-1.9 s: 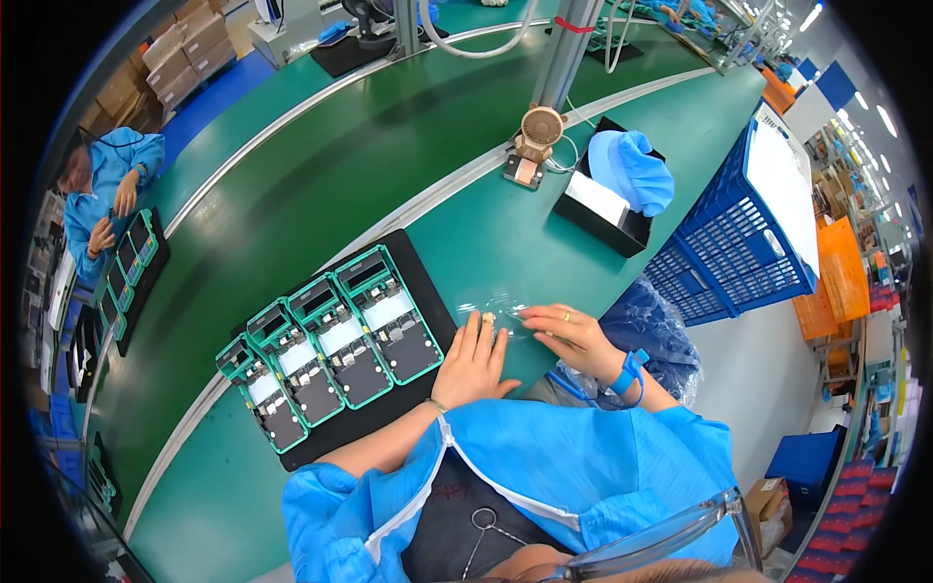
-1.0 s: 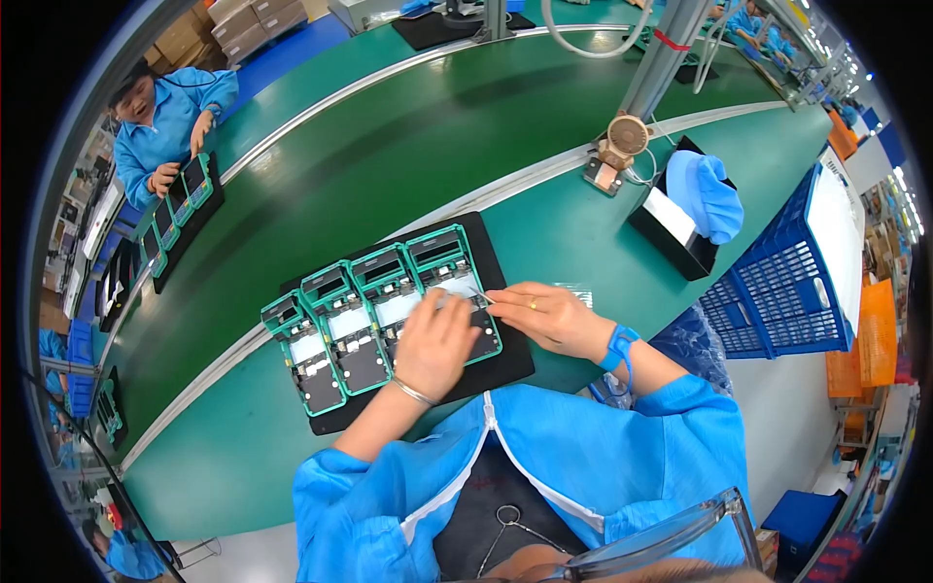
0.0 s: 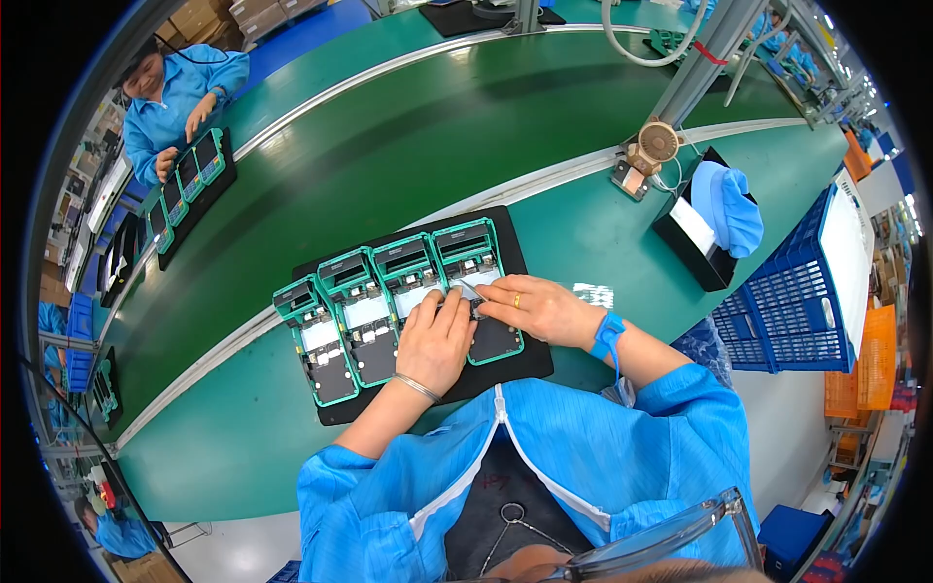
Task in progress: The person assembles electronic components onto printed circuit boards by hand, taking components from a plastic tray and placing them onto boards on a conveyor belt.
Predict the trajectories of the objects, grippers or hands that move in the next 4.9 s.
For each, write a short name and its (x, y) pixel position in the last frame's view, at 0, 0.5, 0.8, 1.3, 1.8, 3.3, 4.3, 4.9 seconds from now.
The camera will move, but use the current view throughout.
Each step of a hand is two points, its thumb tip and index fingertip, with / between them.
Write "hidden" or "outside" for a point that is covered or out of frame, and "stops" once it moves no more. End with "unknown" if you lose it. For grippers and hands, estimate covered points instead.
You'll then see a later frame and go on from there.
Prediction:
metal tweezers: (474, 293) (540, 275) (608, 315) (600, 316) (469, 313) (418, 303) (598, 303) (594, 298)
left hand: (472, 327)/(464, 302) (473, 323)/(468, 298) (552, 370)/(569, 336) (567, 381)/(584, 339) (430, 334)/(426, 315) (415, 329)/(410, 313) (517, 371)/(532, 345) (559, 379)/(582, 342)
right hand: (507, 319)/(486, 307) (564, 311)/(546, 295) (617, 341)/(611, 324) (611, 340)/(606, 324) (494, 341)/(478, 325) (451, 331)/(426, 315) (605, 329)/(600, 313) (606, 325)/(595, 309)

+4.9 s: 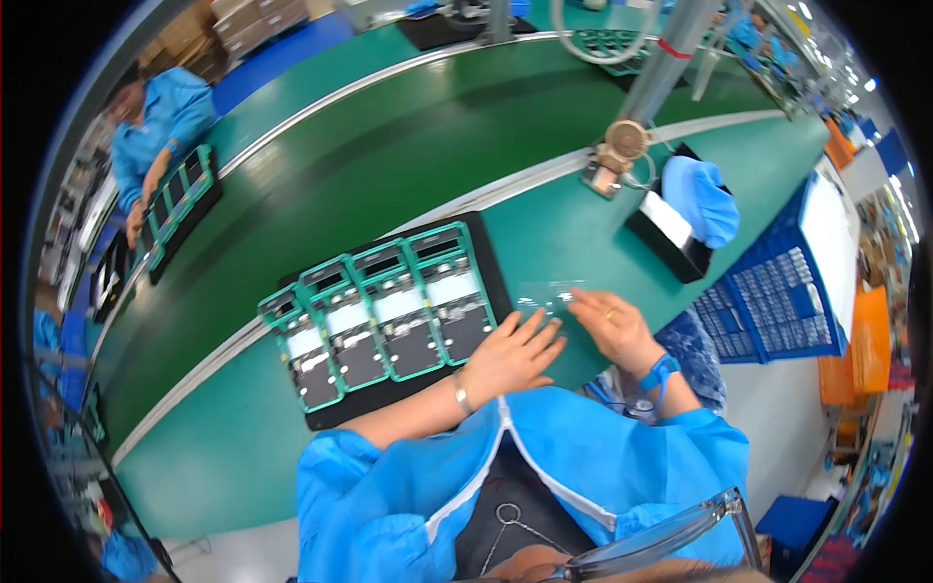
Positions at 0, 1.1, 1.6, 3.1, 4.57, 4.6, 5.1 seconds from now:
metal tweezers: (570, 297) (351, 320) (351, 321) (493, 295) (312, 342) (312, 342) (387, 323)
left hand: (543, 380)/(562, 341) (354, 346)/(347, 331) (354, 345)/(348, 329) (489, 369)/(490, 344) (313, 362)/(308, 347) stops
right hand: (584, 323)/(571, 307) (384, 343)/(360, 329) (380, 344)/(360, 330) (518, 325)/(500, 312) (343, 360)/(320, 350) (343, 359)/(320, 349) (422, 345)/(396, 335)

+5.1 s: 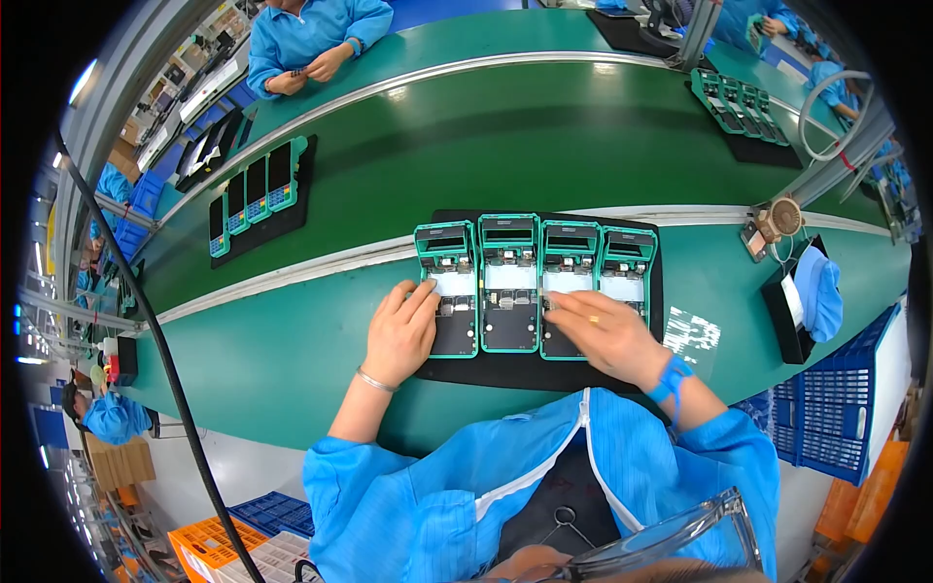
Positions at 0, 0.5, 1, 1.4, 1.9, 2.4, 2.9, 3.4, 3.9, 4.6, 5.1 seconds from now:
metal tweezers: (548, 299) (702, 337) (703, 340) (702, 334) (708, 442) (671, 500) (723, 484) (723, 473) (718, 471) (726, 453) (729, 483)
black tray of four green devices: (536, 296) (536, 296) (536, 296) (541, 291) (548, 273) (551, 301) (368, 274) stops
black tray of four green devices: (741, 117) (741, 117) (741, 117) (741, 117) (741, 117) (741, 117) (741, 117) (784, 207) (744, 296) (572, 457) (614, 499)
left hand: (431, 314)/(436, 296) (437, 280)/(437, 249) (457, 264)/(458, 226) (523, 400)/(558, 387) (528, 341)/(555, 337) (637, 316)/(640, 299) (728, 205)/(712, 197) (730, 173)/(711, 181) (668, 275)/(658, 257) (463, 487)/(434, 434) (556, 498)/(562, 484)
right hand: (573, 333)/(556, 313) (693, 332)/(691, 319) (695, 335)/(695, 323) (694, 331)/(695, 319) (704, 438)/(705, 432) (667, 504)/(667, 496) (715, 489)/(710, 477) (716, 476)/(710, 466) (711, 475)/(708, 464) (726, 454)/(718, 442) (723, 484)/(727, 476)

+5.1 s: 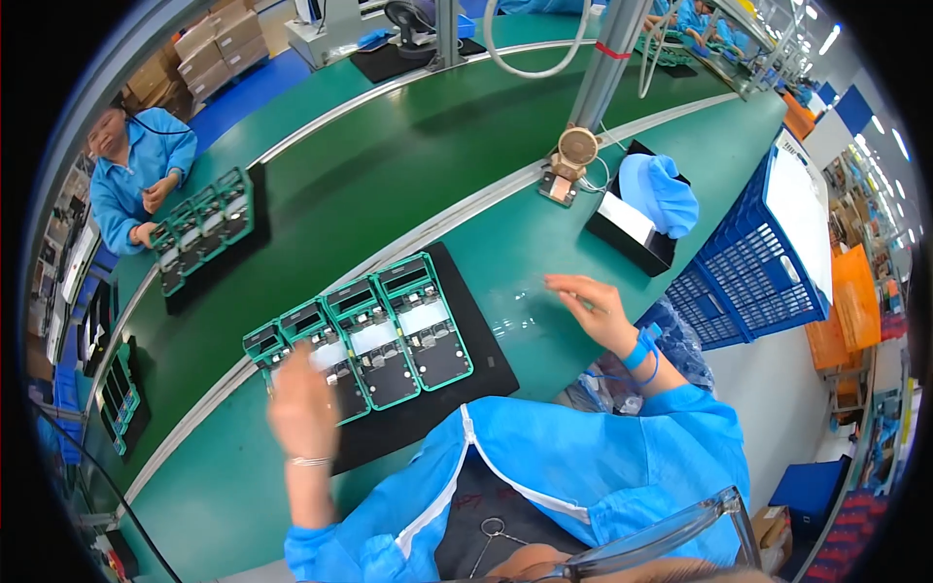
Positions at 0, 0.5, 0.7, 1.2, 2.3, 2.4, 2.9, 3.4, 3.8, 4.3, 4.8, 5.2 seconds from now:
metal tweezers: (566, 291) (548, 310) (550, 309) (480, 300) (429, 319) (430, 317) (548, 302) (508, 305) (470, 309) (378, 338) stops
left hand: (321, 371)/(312, 349) (529, 383)/(533, 335) (529, 382)/(533, 334) (493, 363)/(496, 331) (428, 352)/(422, 328) (430, 351)/(425, 327) (523, 376)/(530, 336) (534, 383)/(540, 343) (459, 375)/(457, 345) (379, 373)/(371, 348) stops
right hand: (560, 298)/(551, 285) (565, 331)/(555, 320) (564, 332)/(556, 321) (513, 326)/(495, 314) (461, 341)/(440, 332) (465, 341)/(443, 331) (563, 326)/(553, 311) unknown

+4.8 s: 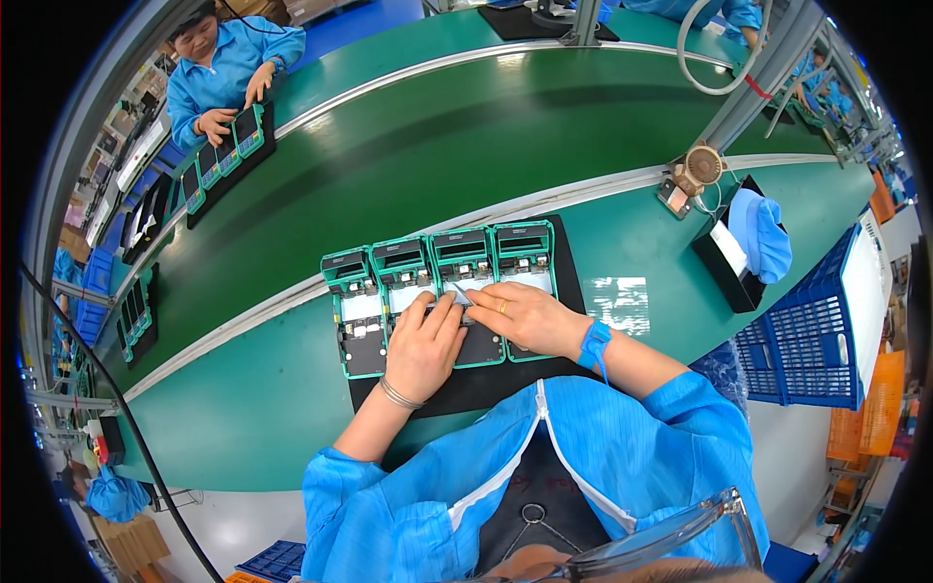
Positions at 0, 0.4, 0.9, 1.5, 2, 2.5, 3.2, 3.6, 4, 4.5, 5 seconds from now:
metal tweezers: (464, 296) (466, 296) (466, 297) (636, 304) (630, 294) (430, 305) (411, 305) (428, 298) (637, 292) (635, 301) (517, 312)
left hand: (457, 332)/(458, 306) (456, 332)/(457, 306) (457, 332)/(460, 306) (570, 369)/(589, 334) (598, 379)/(618, 344) (404, 334)/(403, 313) (406, 334)/(404, 315) (406, 336)/(409, 315) (506, 352)/(516, 322) (600, 383)/(615, 343) (434, 344)/(435, 337)
right hand: (493, 325)/(470, 309) (492, 326)/(473, 311) (494, 327)/(473, 312) (644, 328)/(640, 315) (641, 315)/(635, 301) (462, 338)/(435, 323) (440, 338)/(417, 320) (456, 334)/(433, 316) (647, 315)/(646, 302) (647, 323)/(643, 312) (542, 342)/(528, 328)

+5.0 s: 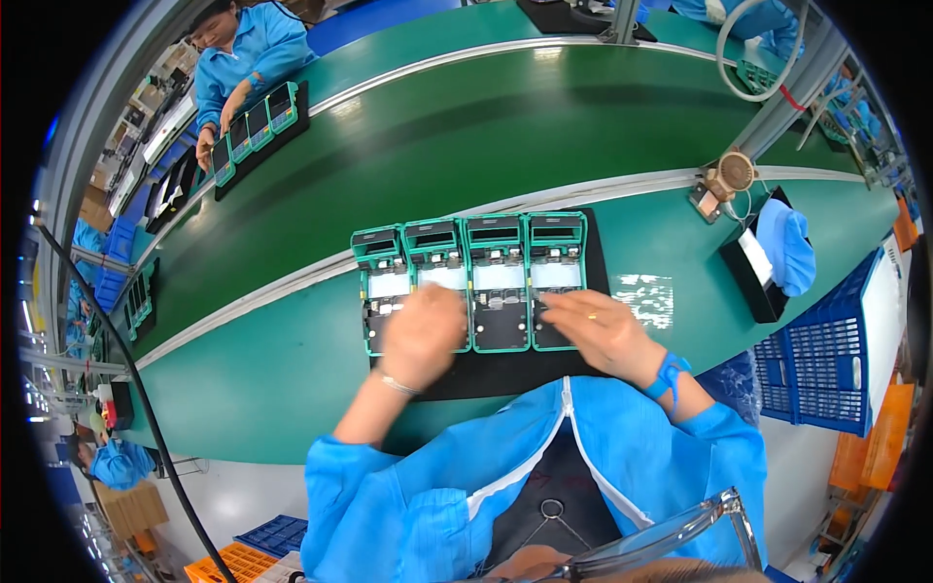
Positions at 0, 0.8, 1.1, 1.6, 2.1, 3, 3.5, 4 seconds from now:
metal tweezers: (541, 299) (388, 289) (388, 289) (394, 291) (681, 283) (682, 297) hidden hidden
black tray of four green devices: (481, 297) (481, 297) (481, 297) (481, 297) (472, 300) (419, 167) (527, 305) (527, 305)
left hand: (459, 323)/(461, 316) (382, 315)/(382, 300) (383, 316)/(382, 300) (385, 318)/(386, 298) (465, 405)/(481, 365) (422, 192)/(425, 160) (620, 320)/(641, 290) (641, 347)/(657, 318)
right hand: (562, 330)/(549, 315) (412, 322)/(393, 303) (412, 322)/(396, 303) (416, 325)/(400, 305) (677, 280)/(668, 266) (675, 294)/(668, 281) (661, 318)/(663, 307) outside

